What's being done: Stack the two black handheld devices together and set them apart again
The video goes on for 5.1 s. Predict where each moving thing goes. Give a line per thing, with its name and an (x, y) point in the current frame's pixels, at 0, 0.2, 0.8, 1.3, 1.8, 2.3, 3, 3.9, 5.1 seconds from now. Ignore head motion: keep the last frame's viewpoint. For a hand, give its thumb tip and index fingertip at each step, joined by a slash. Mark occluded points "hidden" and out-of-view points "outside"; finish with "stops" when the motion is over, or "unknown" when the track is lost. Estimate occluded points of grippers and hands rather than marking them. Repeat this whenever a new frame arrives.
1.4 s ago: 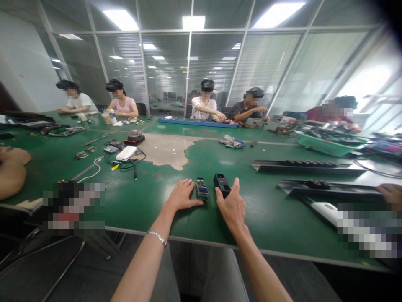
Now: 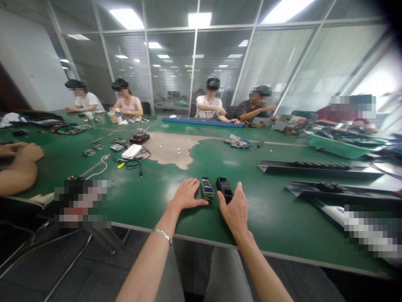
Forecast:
black handheld device casing: (224, 188) (224, 188) (224, 188) (224, 188) (227, 185) (217, 181) (208, 183) (207, 187) (208, 187)
left hand: (210, 205)/(201, 182) (210, 205)/(201, 182) (210, 204)/(202, 183) (210, 203)/(202, 182) (210, 202)/(203, 184) (209, 203)/(203, 185) (205, 201)/(202, 182) (207, 202)/(202, 183) (202, 202)/(202, 183)
right hand: (221, 192)/(241, 183) (220, 192)/(240, 183) (228, 192)/(242, 183) (221, 194)/(237, 184) (225, 189)/(241, 180) (215, 185)/(232, 174) (206, 187)/(220, 175) (208, 191)/(220, 181) (201, 192)/(221, 180)

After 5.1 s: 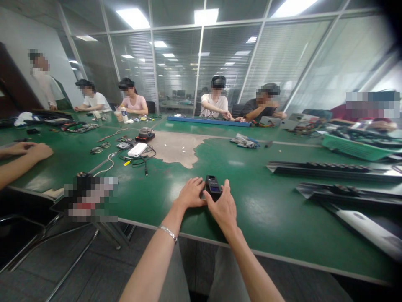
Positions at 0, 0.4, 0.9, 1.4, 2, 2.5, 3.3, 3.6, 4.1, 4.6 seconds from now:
black handheld device casing: (213, 186) (212, 186) (231, 180) (229, 186) (229, 188) (229, 188) (221, 181) (216, 181) (213, 186) (215, 186)
left hand: (207, 201)/(207, 183) (208, 202)/(206, 182) (215, 205)/(207, 184) (214, 203)/(208, 183) (214, 203)/(208, 183) (214, 202)/(208, 184) (214, 203)/(208, 185) (212, 202)/(208, 184) (209, 201)/(208, 180) (203, 199)/(209, 180)
right hand: (206, 191)/(227, 180) (209, 188)/(225, 176) (228, 183)/(249, 173) (228, 190)/(245, 180) (226, 194)/(243, 183) (227, 195)/(239, 185) (222, 186)/(238, 175) (214, 185)/(229, 173) (212, 191)/(227, 179) (212, 192)/(223, 180)

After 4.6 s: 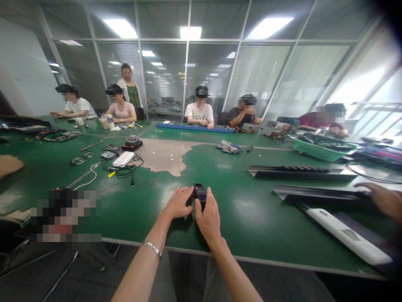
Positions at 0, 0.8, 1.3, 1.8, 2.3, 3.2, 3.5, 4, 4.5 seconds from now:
black handheld device casing: (200, 195) (202, 194) (202, 194) (202, 194) (202, 195) (204, 188) (215, 186) (219, 193) (218, 195)
left hand: (190, 208)/(195, 188) (196, 209)/(197, 188) (197, 213)/(198, 189) (196, 210)/(196, 189) (195, 209)/(196, 189) (199, 211)/(196, 188) (202, 213)/(196, 188) stops
right hand: (198, 201)/(209, 188) (198, 201)/(212, 189) (202, 200)/(213, 189) (199, 200)/(215, 189) (198, 201)/(215, 190) (201, 193)/(219, 182) (212, 190)/(232, 180) (217, 195)/(234, 186) (213, 201)/(233, 191)

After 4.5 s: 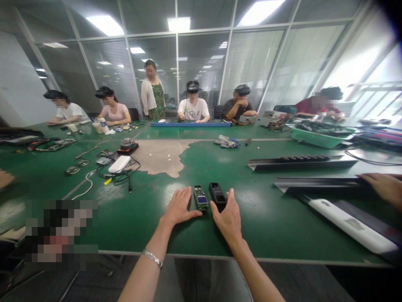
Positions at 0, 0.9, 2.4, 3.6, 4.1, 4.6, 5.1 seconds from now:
black handheld device casing: (217, 195) (218, 195) (200, 189) stops
left hand: (203, 215)/(193, 189) (201, 210)/(195, 193) (198, 212)/(195, 191) (197, 206)/(196, 193) stops
right hand: (213, 202)/(232, 189) (217, 201)/(233, 191) (198, 195)/(213, 182) (198, 197)/(210, 184) (197, 199)/(213, 185) (197, 197)/(213, 183) (197, 196)/(212, 181)

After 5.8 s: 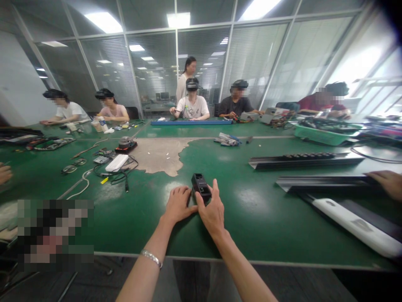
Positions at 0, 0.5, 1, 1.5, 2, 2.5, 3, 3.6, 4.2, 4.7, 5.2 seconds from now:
black handheld device casing: (201, 187) (213, 183) (212, 189) (213, 190) (213, 189) (203, 185) (198, 186) (197, 192) stops
right hand: (198, 194)/(216, 180) (210, 191)/(228, 179) (210, 193)/(227, 184) (213, 192)/(227, 182) (211, 194)/(226, 185) (203, 189)/(219, 177) (195, 190)/(209, 178) (196, 194)/(208, 181) (194, 198)/(211, 184) stops

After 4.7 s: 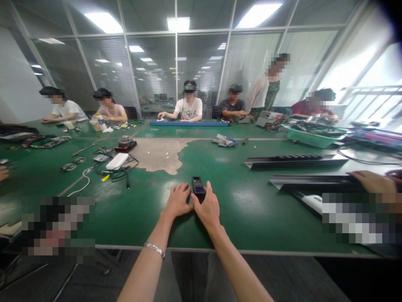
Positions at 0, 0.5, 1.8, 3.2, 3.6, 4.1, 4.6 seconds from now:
black handheld device casing: (199, 188) (198, 188) (206, 179) (210, 187) stops
left hand: (194, 203)/(193, 189) (195, 203)/(194, 190) (201, 207)/(194, 188) (201, 207)/(194, 187) (201, 206)/(194, 187) (199, 203)/(194, 188) (199, 203)/(194, 188)
right hand: (195, 194)/(209, 181) (196, 193)/(208, 181) (204, 186)/(220, 174) (215, 193)/(220, 181) (211, 194)/(220, 182) stops

